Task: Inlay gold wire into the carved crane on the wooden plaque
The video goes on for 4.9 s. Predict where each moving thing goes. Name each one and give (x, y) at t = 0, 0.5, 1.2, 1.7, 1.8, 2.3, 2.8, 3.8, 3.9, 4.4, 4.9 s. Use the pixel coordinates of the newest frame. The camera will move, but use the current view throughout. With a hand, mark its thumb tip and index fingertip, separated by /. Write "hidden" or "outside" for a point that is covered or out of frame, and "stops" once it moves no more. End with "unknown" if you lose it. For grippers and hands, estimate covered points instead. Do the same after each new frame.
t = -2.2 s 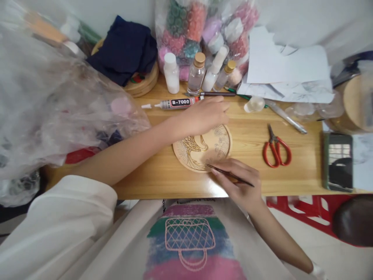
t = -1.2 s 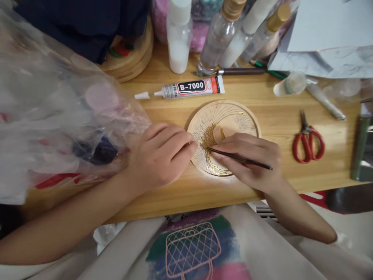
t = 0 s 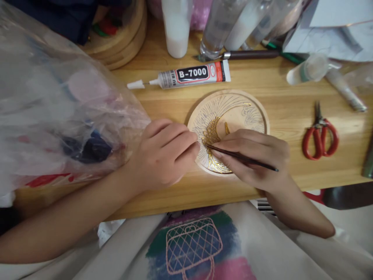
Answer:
black tweezers: (243, 158) (243, 158) (246, 158) (249, 154) (252, 152) (262, 148) (270, 147) stops
left hand: (196, 144)/(197, 150) (200, 145)/(200, 151) (198, 145)/(199, 152) (201, 147)/(197, 152) (201, 147)/(199, 152) (201, 149)/(203, 151) (192, 149)/(205, 149) (200, 152)/(204, 150) (200, 151)/(204, 150) (192, 153)/(207, 151) (197, 152)/(204, 150)
right hand: (216, 154)/(212, 151) (218, 154)/(210, 154) (219, 154)/(214, 152) (220, 150)/(219, 151) (222, 148)/(222, 149) (230, 145)/(233, 148) (236, 143)/(238, 145) stops

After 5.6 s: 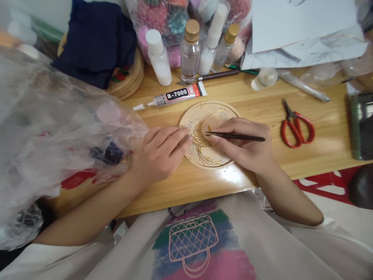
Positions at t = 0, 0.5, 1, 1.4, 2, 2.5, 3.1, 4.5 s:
black tweezers: (235, 136) (238, 135) (238, 137) (241, 153) (327, 165) hidden hidden hidden
left hand: (182, 145)/(193, 142) (179, 139)/(185, 140) (180, 140)/(183, 141) (200, 150)/(200, 152) (241, 171)/(217, 190) unknown
right hand: (211, 138)/(213, 140) (213, 136)/(215, 139) (213, 140)/(214, 140) (216, 162)/(212, 155) (266, 179)/(273, 173) unknown

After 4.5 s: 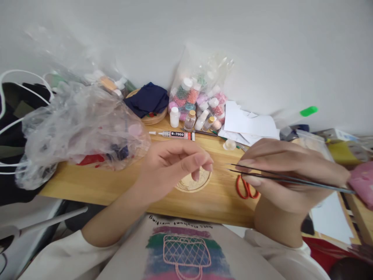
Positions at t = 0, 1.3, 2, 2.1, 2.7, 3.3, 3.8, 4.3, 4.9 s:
black tweezers: (288, 179) (290, 185) (288, 182) (288, 182) (287, 181) (288, 181) (290, 180) (289, 179) (281, 177)
left hand: (213, 156)/(211, 168) (218, 154)/(211, 157) (232, 185)/(214, 180) (237, 191)/(216, 184) (237, 190)/(220, 189) (231, 185)/(228, 186) (233, 191)/(231, 186) (234, 191)/(228, 195) (231, 191)/(226, 191)
right hand: (238, 176)/(249, 161) (242, 174)/(234, 167) (242, 170)/(234, 165) (241, 168)/(233, 166) (246, 166)/(237, 163) (241, 173)/(235, 164) (255, 177)/(237, 158) (255, 175)/(238, 158) (248, 170)/(244, 165)

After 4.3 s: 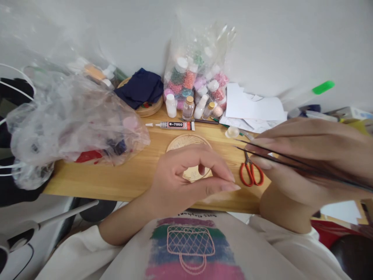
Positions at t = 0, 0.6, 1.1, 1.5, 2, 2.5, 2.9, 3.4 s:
black tweezers: (305, 166) (300, 164) (300, 164) (300, 165) (299, 164) (297, 163) stops
left hand: (240, 183)/(234, 188) (237, 183)/(231, 183) (240, 188)/(234, 182) (236, 184)/(228, 188) (238, 187)/(232, 185) (238, 191)/(236, 191) (234, 176)/(228, 175) (227, 169)/(230, 174)
right hand: (263, 163)/(244, 144) (256, 158)/(251, 152) (258, 170)/(249, 146) (259, 167)/(250, 142) (257, 165)/(249, 143) (258, 164)/(252, 141) (251, 165)/(233, 146) (258, 165)/(248, 140)

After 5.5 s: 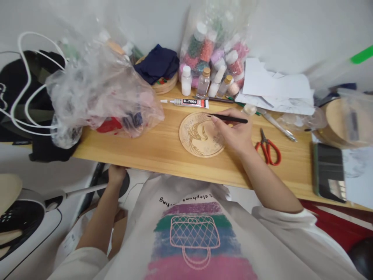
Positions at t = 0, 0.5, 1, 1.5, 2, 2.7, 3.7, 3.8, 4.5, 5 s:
right hand: (212, 117)/(212, 117) (209, 120)/(209, 122) (210, 120)/(209, 120) (208, 119)/(208, 120) (212, 109)/(215, 112) (211, 110)/(216, 113) (211, 111)/(215, 113) (211, 111)/(216, 113) stops

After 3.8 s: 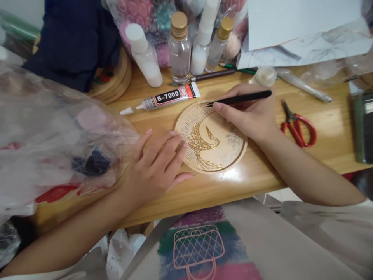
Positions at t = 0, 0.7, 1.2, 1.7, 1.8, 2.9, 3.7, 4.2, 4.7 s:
left hand: (193, 171)/(185, 146) (193, 171)/(189, 149) (192, 170)/(188, 149) (189, 165)/(187, 145) (189, 166)/(188, 146) (186, 164)/(185, 143) (194, 170)/(189, 148) (196, 173)/(190, 148) (187, 166)/(189, 147)

